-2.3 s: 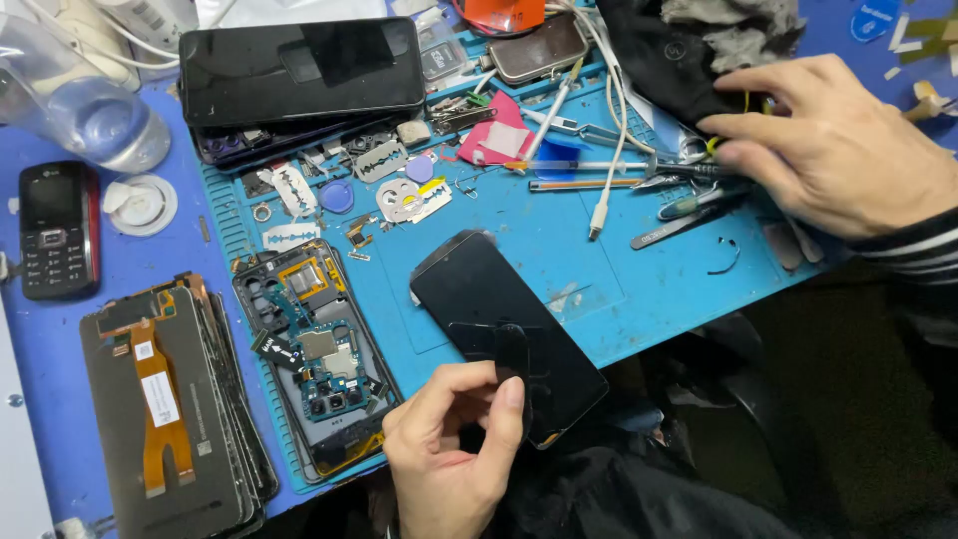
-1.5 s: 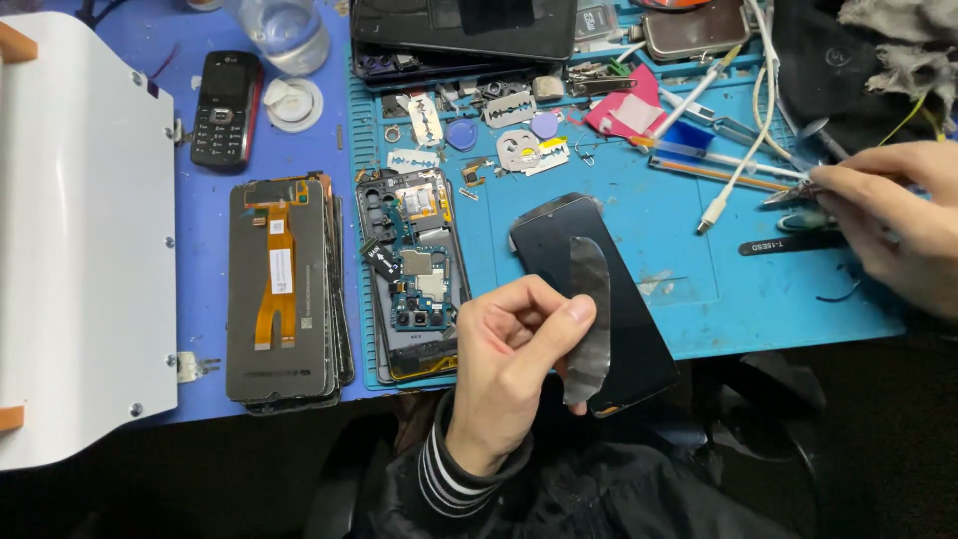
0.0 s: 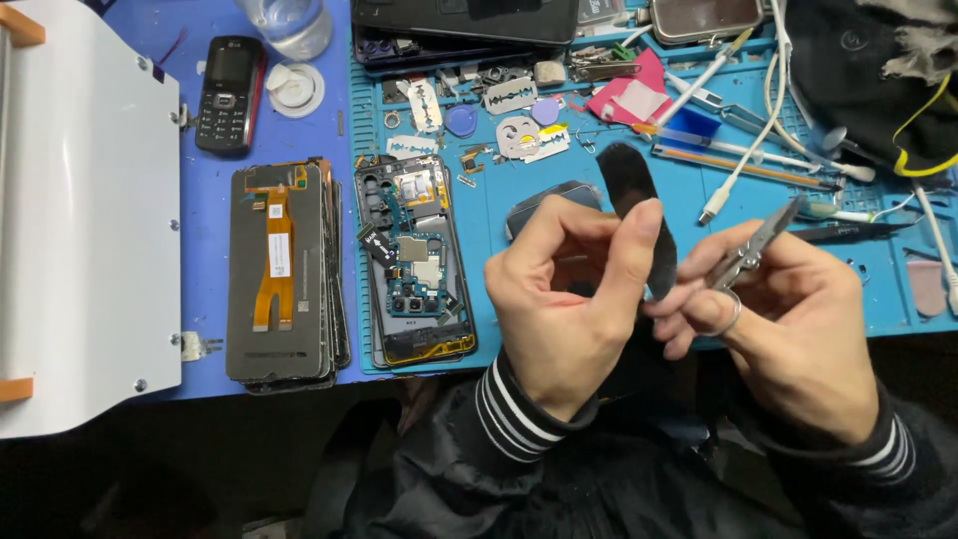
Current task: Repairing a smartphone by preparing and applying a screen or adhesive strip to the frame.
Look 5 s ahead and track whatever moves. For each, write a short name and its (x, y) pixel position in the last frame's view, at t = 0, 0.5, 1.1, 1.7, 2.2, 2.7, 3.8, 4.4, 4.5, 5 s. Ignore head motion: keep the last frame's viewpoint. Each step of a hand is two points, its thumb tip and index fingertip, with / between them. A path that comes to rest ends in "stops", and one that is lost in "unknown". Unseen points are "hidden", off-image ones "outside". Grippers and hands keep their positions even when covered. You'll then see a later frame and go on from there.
black adhesive strip: (639, 219) (603, 177) (642, 188) (655, 201) (645, 199) (646, 205) (632, 202) (642, 204) (641, 200) (650, 195)
small metal scissors: (747, 259) (780, 238) (714, 286) (721, 287) (715, 291) (719, 287) (717, 291) (740, 285) stops
left hand: (650, 227)/(623, 246) (647, 210)/(640, 237) (688, 217)/(678, 218) (705, 218)/(701, 205) (692, 220)/(688, 212) (697, 220)/(698, 224) (685, 216)/(687, 200) (689, 234)/(693, 212) (690, 233)/(690, 218) (691, 232)/(691, 236)
right hand: (696, 304)/(693, 267) (711, 276)/(710, 249) (681, 333)/(682, 337) (675, 336)/(678, 332) (677, 346)/(672, 325) (677, 344)/(669, 291) (675, 340)/(686, 336) (733, 336)/(679, 294) (728, 339)/(708, 335) (712, 344)/(736, 353)

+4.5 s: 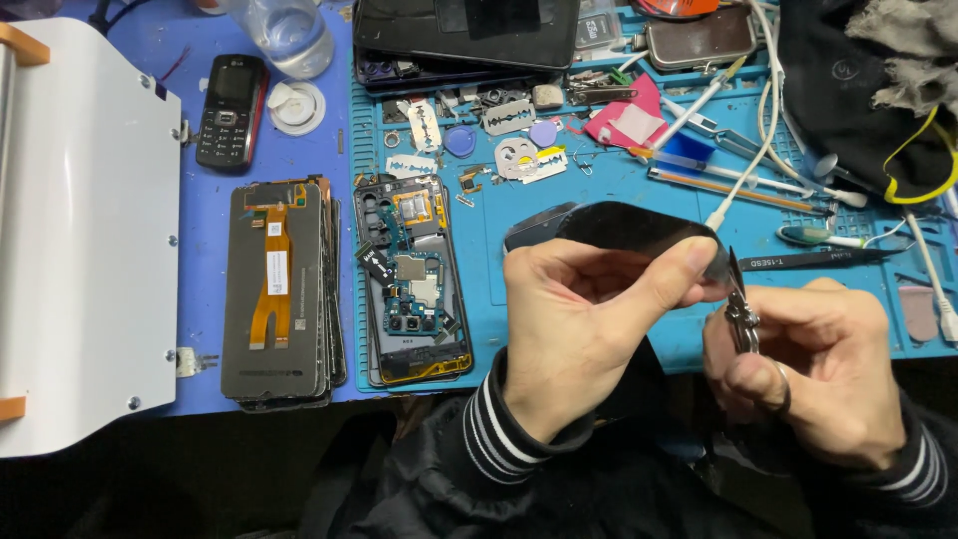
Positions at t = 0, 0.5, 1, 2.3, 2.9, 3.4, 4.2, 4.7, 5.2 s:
black adhesive strip: (645, 231) (654, 226) (663, 240) (671, 289) (676, 312) (688, 289) (722, 317) (718, 324) (709, 323)
small metal scissors: (742, 319) (743, 321) (747, 328) (731, 345) (737, 350) (741, 334) (769, 366) (761, 355) (746, 340)
left hand: (693, 265)/(694, 250) (695, 263)/(694, 267) (698, 276)/(692, 289) (690, 330)/(680, 351) (694, 356)/(677, 380) (680, 278)/(674, 301) (703, 301)/(690, 357) (703, 319)/(686, 366) (700, 326)/(678, 374)
right hand: (730, 369)/(710, 363) (715, 372)/(738, 381) (729, 376)/(750, 386) (720, 395)/(764, 401) (727, 403)/(744, 402) (732, 386)/(756, 402) (745, 396)/(708, 366) (735, 397)/(707, 377) (727, 398)/(707, 380)

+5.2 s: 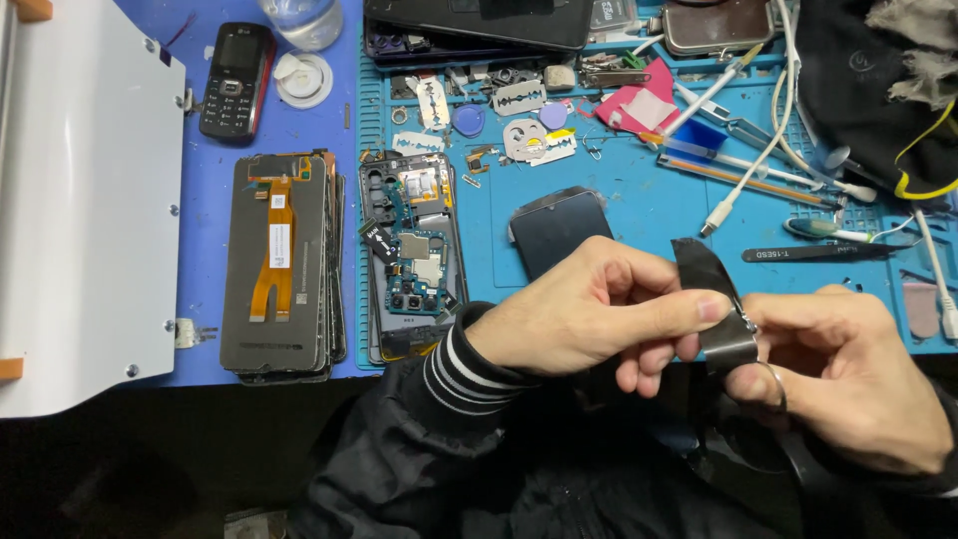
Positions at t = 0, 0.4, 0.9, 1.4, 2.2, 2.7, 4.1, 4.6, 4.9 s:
black adhesive strip: (717, 307) (717, 313) (679, 271) (712, 282) (706, 299) (705, 327) (680, 388) (677, 389) (693, 359)
small metal scissors: (750, 328) (753, 327) (801, 297) (790, 253) (743, 327) (734, 304) (754, 354) (756, 348) (889, 213)
left hand: (708, 309)/(682, 357) (713, 319)/(675, 369) (700, 333)/(695, 354) (734, 308)/(682, 350) (686, 236)/(687, 259) (701, 270)/(696, 303) (701, 336)/(690, 361) (706, 340)/(697, 359) (709, 302)/(697, 331)
right hand: (727, 385)/(708, 367) (737, 386)/(731, 383) (761, 347)/(760, 341) (744, 303)/(747, 227) (760, 375)/(710, 385) (725, 346)/(694, 333) (750, 403)/(801, 401) (753, 402)/(812, 394) (818, 245)/(821, 183)

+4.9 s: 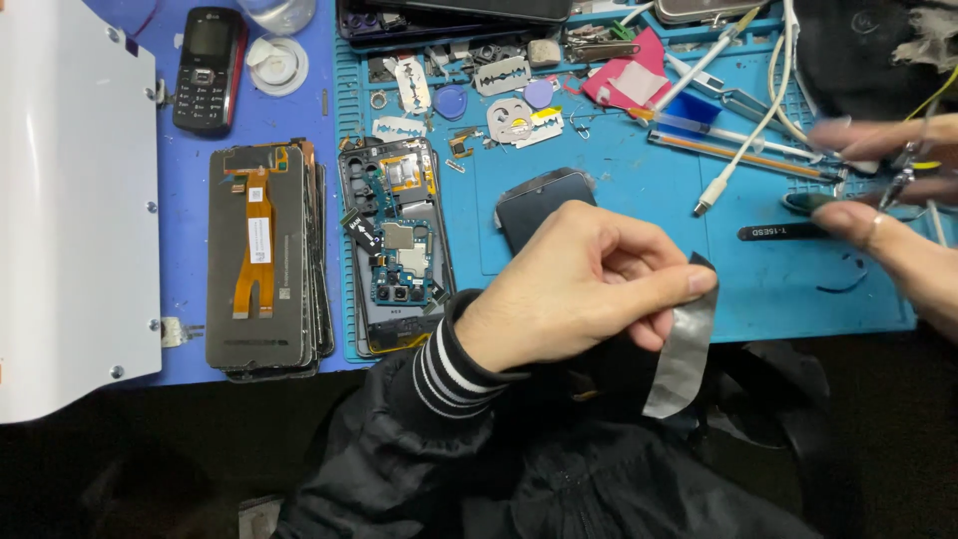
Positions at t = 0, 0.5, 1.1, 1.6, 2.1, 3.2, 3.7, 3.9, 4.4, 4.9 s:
black adhesive strip: (686, 341) (685, 277) (677, 226) (825, 205) (729, 230) hidden hidden hidden (696, 199) (649, 103)
small metal scissors: (895, 180) (893, 143) (886, 138) (886, 138) (886, 138) (886, 138) (886, 138) (886, 138) (886, 138) hidden
black smartphone screen: (542, 210) (542, 210) (542, 210) (542, 210) (579, 297) (576, 296) (581, 295) (659, 257) (584, 248) (599, 254)
left hand: (701, 282)/(690, 312) (663, 237)/(656, 239) (661, 226)/(629, 241) (517, 378)/(541, 447) (594, 404)/(609, 409) (589, 403)/(610, 411) (576, 431)/(582, 438) (586, 442)/(574, 371) (500, 173)/(648, 179) (517, 175)/(665, 194)
right hand: (820, 217)/(824, 151) (921, 121)/(945, 46) (706, 278)/(724, 215) (864, 235)/(879, 200) (758, 276)/(786, 215) unknown

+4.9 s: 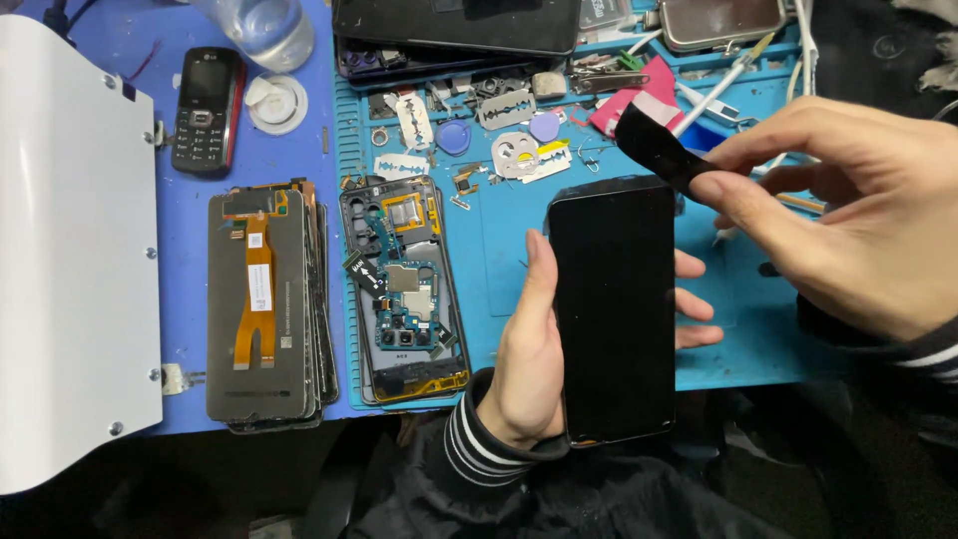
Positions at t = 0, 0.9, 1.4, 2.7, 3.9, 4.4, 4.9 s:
black adhesive strip: (668, 156) (697, 155) (705, 177) (714, 178) (715, 193) stops
black smartphone screen: (614, 311) (627, 308) (632, 310) (632, 330) (625, 334) (634, 341) (640, 339)
left hand: (526, 230)/(685, 251) (534, 242)/(695, 248) (537, 243)/(703, 265) (545, 249)/(675, 213) (537, 246)/(692, 240) (544, 252)/(693, 244) (556, 253)/(694, 231)
right hand: (712, 192)/(717, 168) (740, 192)/(744, 163) (763, 208)/(755, 185) (749, 207)/(738, 182) (752, 225)/(735, 193) (751, 217)/(731, 201) (751, 213)/(733, 209)

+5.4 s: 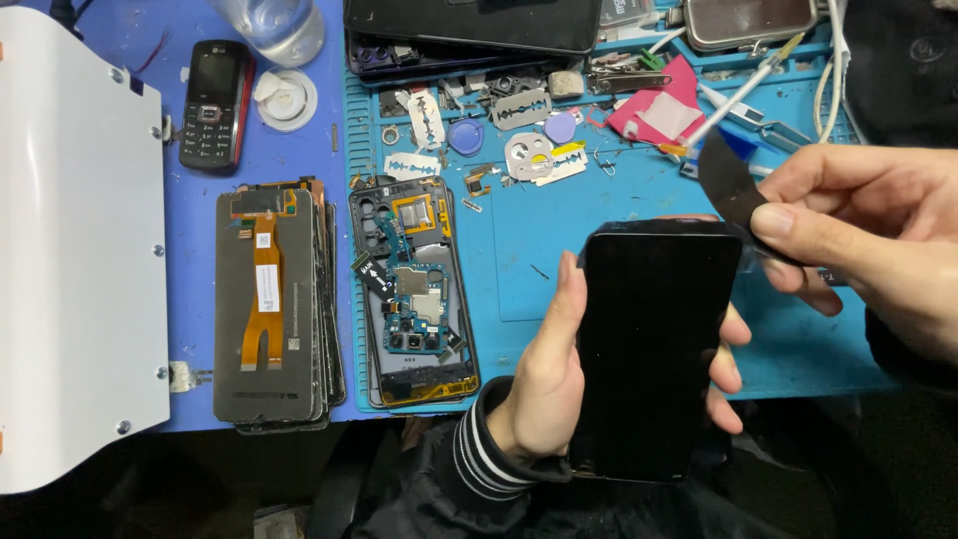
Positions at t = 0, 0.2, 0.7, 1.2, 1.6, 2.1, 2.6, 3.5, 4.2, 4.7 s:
black adhesive strip: (738, 196) (745, 196) (737, 180) (735, 191) (733, 203) (730, 209) (746, 217) (763, 246) (708, 240) (684, 218)
black smartphone screen: (650, 352) (655, 350) (653, 355) (655, 354) (656, 351) (657, 347) (660, 345) (670, 357) (674, 362) (653, 348)
left hand: (569, 253)/(720, 237) (566, 250)/(717, 236) (566, 252)/(708, 230) (569, 256)/(724, 269) (570, 247)/(723, 263) (572, 242)/(720, 256) (594, 243)/(737, 267) (609, 240)/(750, 279) (621, 240)/(755, 299) (574, 235)/(733, 272)
right hand: (768, 221)/(753, 223) (768, 221)/(752, 214) (765, 201)/(749, 195) (766, 216)/(752, 214) (775, 225)/(765, 226) (785, 229)/(781, 207) (766, 215)/(754, 197) (705, 207)/(704, 205) (687, 225)/(679, 214) (786, 117)/(731, 132)

